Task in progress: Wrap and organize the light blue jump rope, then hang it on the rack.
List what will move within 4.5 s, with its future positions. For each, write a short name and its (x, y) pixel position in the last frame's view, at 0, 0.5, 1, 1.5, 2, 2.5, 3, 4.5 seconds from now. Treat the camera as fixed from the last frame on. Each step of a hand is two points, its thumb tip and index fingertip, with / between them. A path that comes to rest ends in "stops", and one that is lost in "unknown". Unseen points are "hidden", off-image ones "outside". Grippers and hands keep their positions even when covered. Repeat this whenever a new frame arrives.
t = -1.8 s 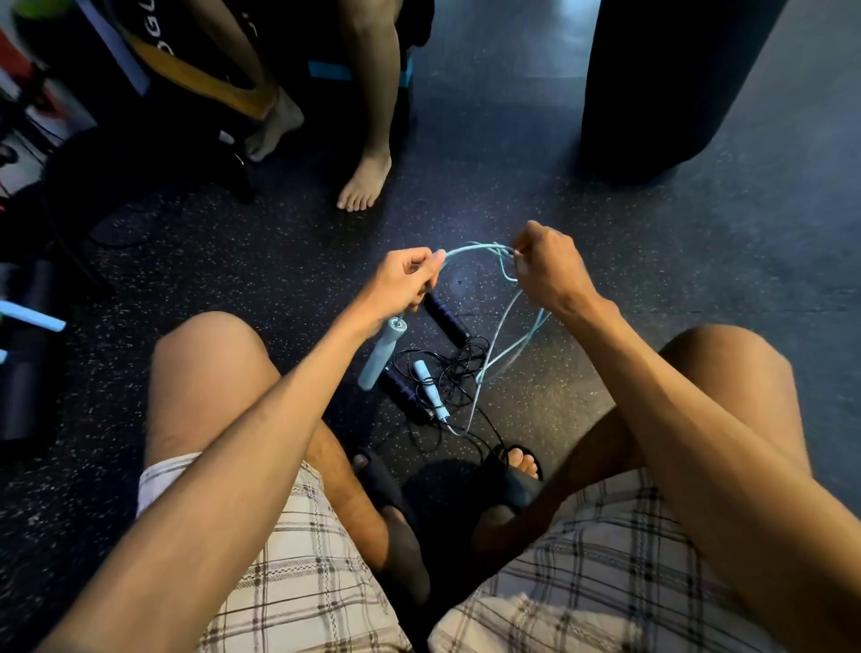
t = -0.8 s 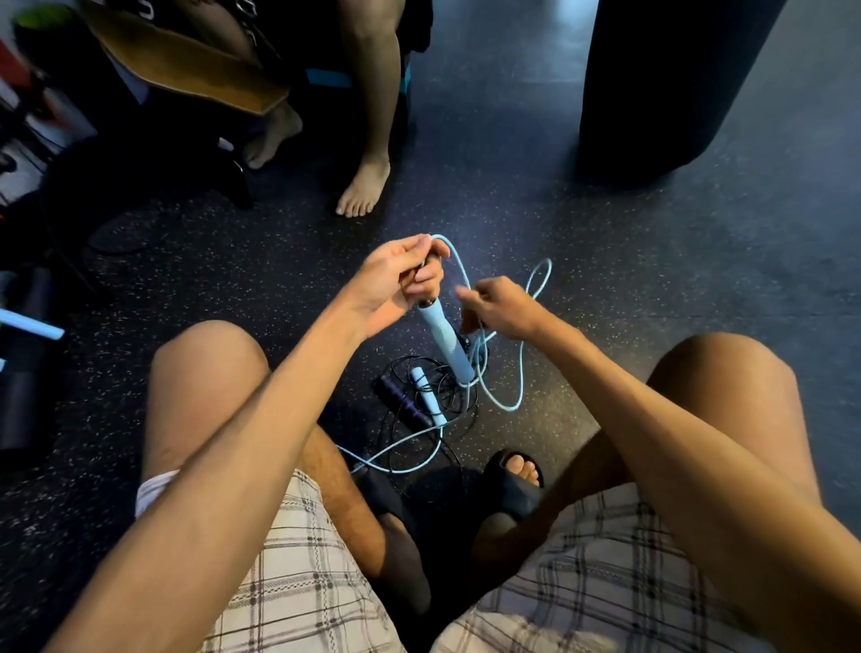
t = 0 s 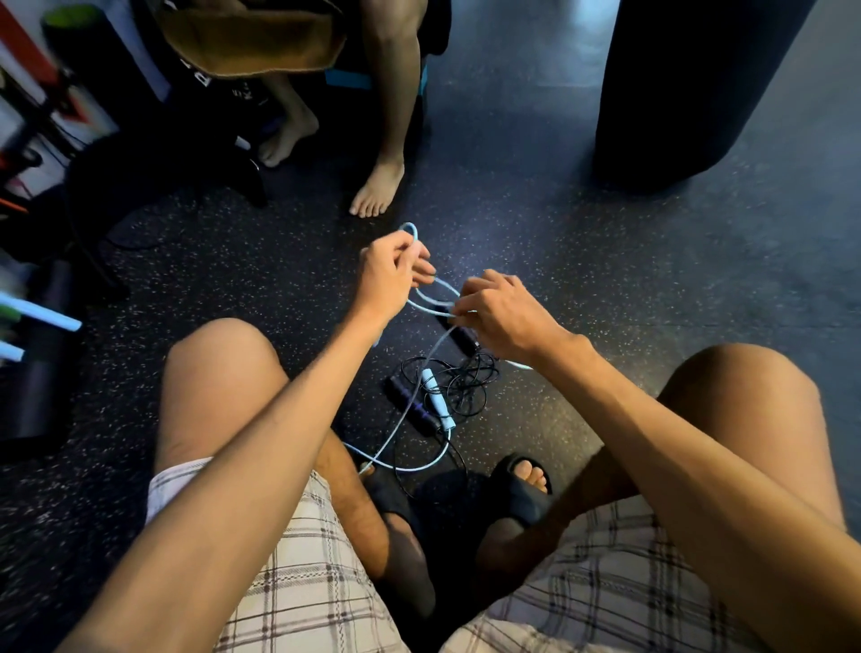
light blue jump rope: (433, 307) (448, 322) (445, 323) (414, 323) (434, 322) (436, 300) (396, 314) (401, 298)
left hand: (415, 247)/(422, 264) (452, 285)/(441, 320) (426, 236)/(432, 255) (365, 215)/(386, 229) (447, 283)/(458, 312) (404, 227)/(417, 238) (391, 234)/(405, 251) (352, 233)/(372, 235)
right hand: (453, 317)/(455, 323) (468, 296)/(476, 291) (464, 288)/(467, 310) (448, 326)/(455, 330) (489, 264)/(488, 279) (473, 298)/(482, 313) (454, 324)/(458, 332) (465, 331)/(472, 330)

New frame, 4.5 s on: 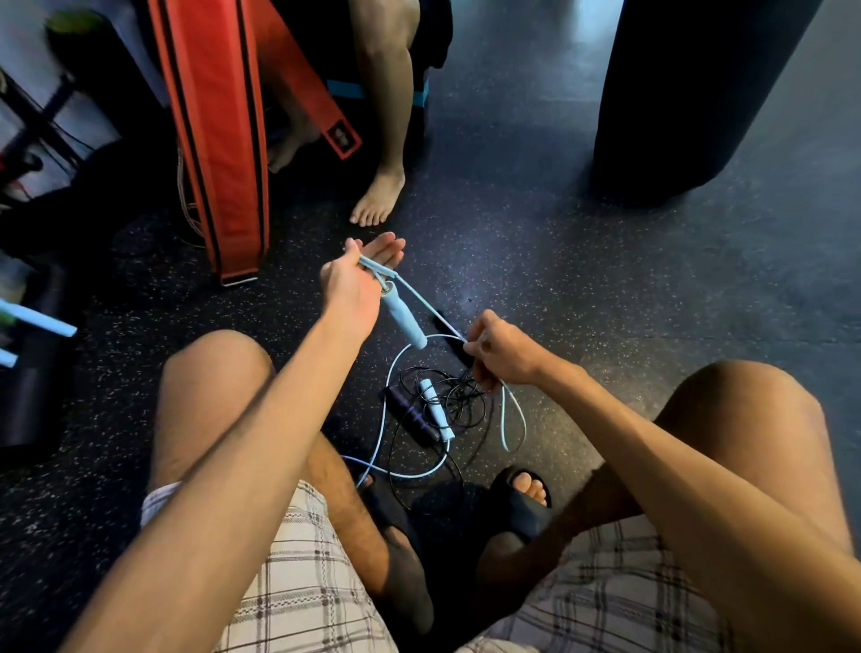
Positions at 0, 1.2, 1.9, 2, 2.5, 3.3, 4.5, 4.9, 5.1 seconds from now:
light blue jump rope: (404, 310) (457, 333) (398, 308) (395, 309) (442, 330) (437, 270) (452, 330) (456, 290) (425, 277)
left hand: (356, 244)/(376, 247) (463, 287)/(467, 316) (371, 250)/(389, 258) (376, 250)/(391, 263) (451, 295)/(449, 324) (405, 240)/(416, 250) (462, 289)/(461, 321) (432, 256)/(440, 271) (391, 243)/(405, 254)
right hand: (467, 344)/(474, 342) (480, 279)/(491, 291) (465, 359)/(476, 360) (463, 352)/(472, 355) (469, 307)/(472, 320) (481, 318)/(490, 315) (467, 289)/(489, 291) (481, 292)/(488, 299) (467, 326)/(474, 331)

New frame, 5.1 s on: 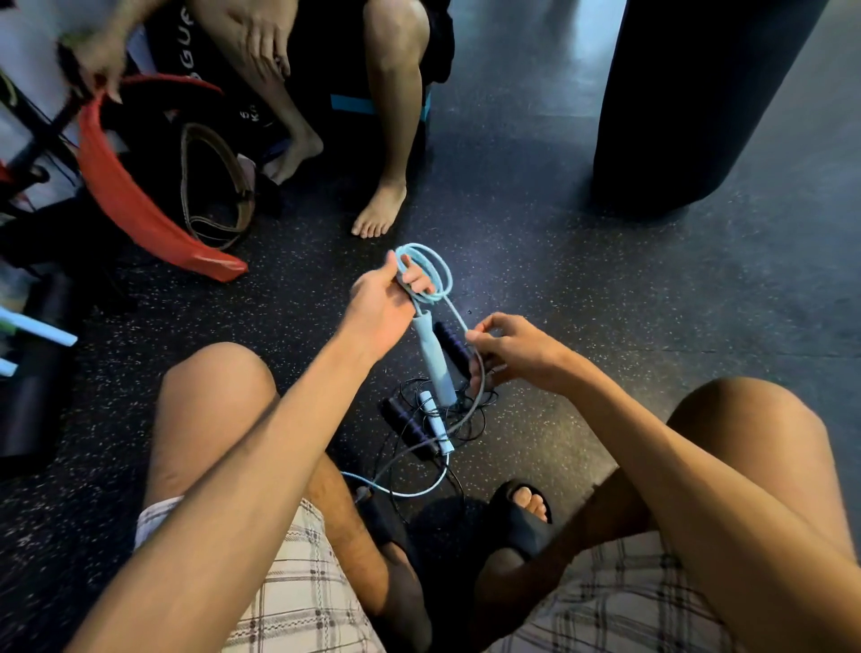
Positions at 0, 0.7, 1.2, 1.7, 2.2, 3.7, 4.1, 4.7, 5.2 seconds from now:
light blue jump rope: (425, 289) (403, 282) (460, 334) (435, 280) (387, 271) (390, 279) (364, 255) (450, 323) (452, 291)
left hand: (391, 256)/(406, 267) (405, 269)/(407, 285) (467, 300)/(469, 332) (407, 252)/(419, 263) (380, 254)/(389, 260) (368, 247)/(386, 255) (383, 249)/(380, 259) (453, 293)/(458, 323) (424, 259)/(436, 275)
right hand: (467, 339)/(474, 344) (478, 310)/(479, 324) (495, 279)/(493, 304) (476, 321)/(481, 326) (460, 344)/(467, 351) (465, 358)/(471, 357) (461, 348)/(467, 355) (491, 283)/(488, 298) (474, 316)/(478, 339)

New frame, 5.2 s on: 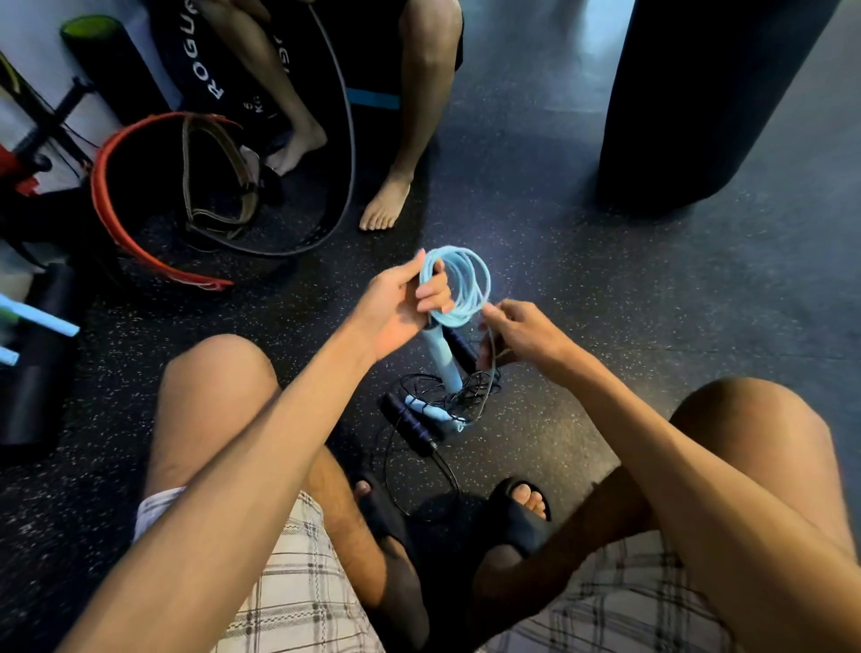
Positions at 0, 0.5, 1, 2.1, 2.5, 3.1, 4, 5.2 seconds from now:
light blue jump rope: (455, 287) (393, 257) (450, 350) (450, 275) (465, 301) (478, 313) (319, 320) (168, 346)
left hand: (427, 254)/(439, 271) (405, 261)/(408, 268) (464, 307)/(454, 343) (468, 288)/(458, 296) (475, 326)/(474, 331) (493, 322)/(479, 332) (245, 259)/(250, 291) (75, 320)/(60, 307)
right hand: (476, 312)/(480, 336) (456, 363)/(461, 370) (473, 308)/(480, 320) (483, 285)/(451, 324) (483, 293)/(485, 339) (491, 296)/(501, 340) (259, 299)/(265, 290) (92, 310)/(79, 308)

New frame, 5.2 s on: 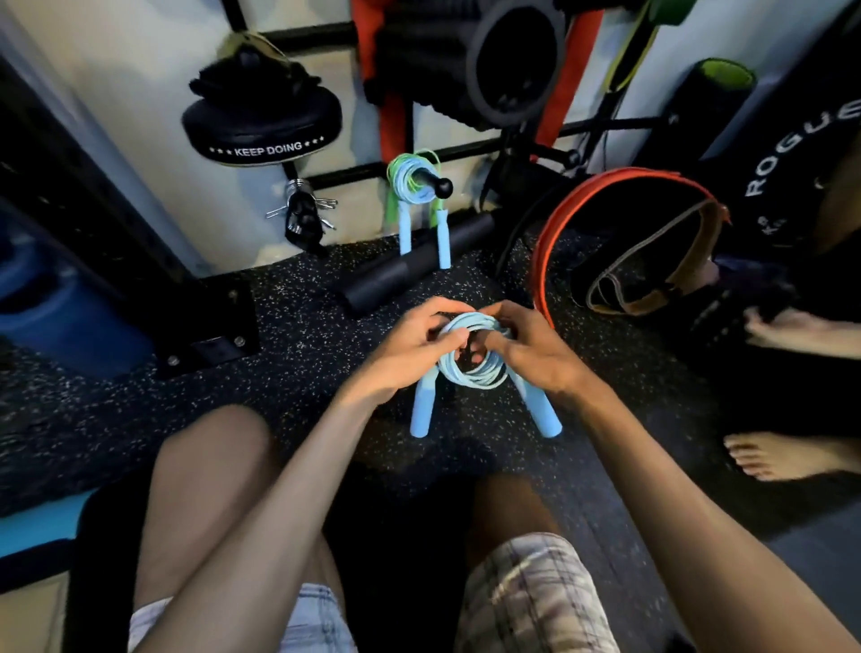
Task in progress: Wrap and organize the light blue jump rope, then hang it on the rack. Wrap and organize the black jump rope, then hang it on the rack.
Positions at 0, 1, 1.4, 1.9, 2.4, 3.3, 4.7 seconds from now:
light blue jump rope: (472, 351) (452, 222) (440, 192) (427, 187) (450, 205) stops
left hand: (462, 338)/(466, 315) (442, 211)/(435, 200) (430, 177)/(425, 171) (406, 211)/(415, 158) (417, 259)/(426, 261) (618, 532)/(614, 533) (648, 641)/(645, 597)
right hand: (478, 338)/(473, 326) (466, 212)/(467, 195) (462, 184)/(463, 179) (456, 221)/(446, 176) (495, 268)/(486, 262) (661, 599)/(655, 592) outside

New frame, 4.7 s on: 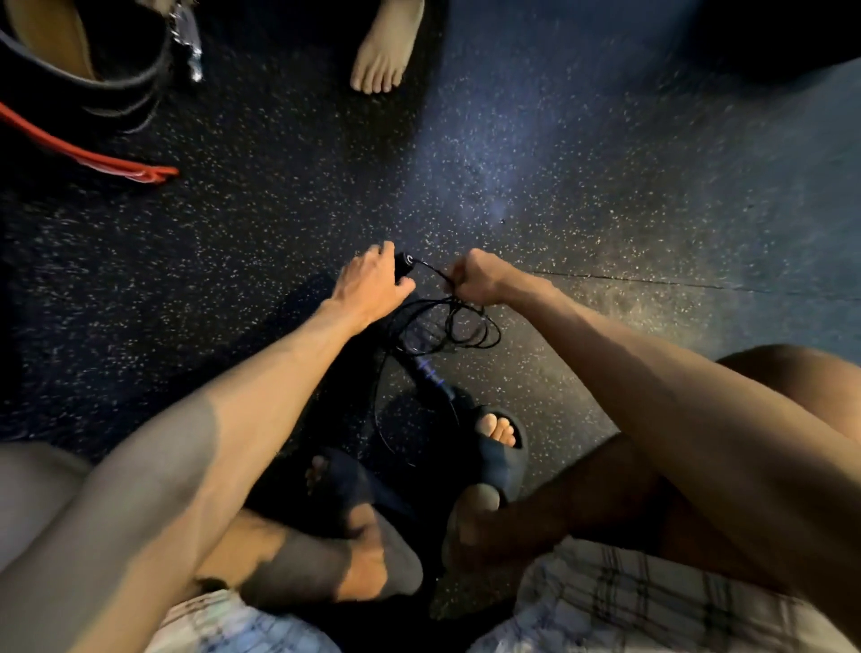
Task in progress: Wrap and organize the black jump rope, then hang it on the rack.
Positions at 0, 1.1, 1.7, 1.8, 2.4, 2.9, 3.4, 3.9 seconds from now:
black jump rope: (437, 323) (471, 372) (476, 385) (474, 385) (460, 374) (480, 366) (487, 375) (468, 372)
left hand: (407, 276)/(386, 256) (413, 294)/(417, 261) (446, 288)/(431, 308) (432, 275)/(433, 300) (373, 258)/(406, 279) (413, 292)/(410, 243) (454, 299)/(447, 272) (472, 314)/(475, 282)
right hand: (456, 286)/(459, 291) (508, 290)/(484, 297) (497, 295)/(476, 294) (490, 302)/(474, 302) (478, 289)/(469, 300) (502, 258)/(484, 273) (517, 244)/(486, 280) (530, 265)/(540, 279)

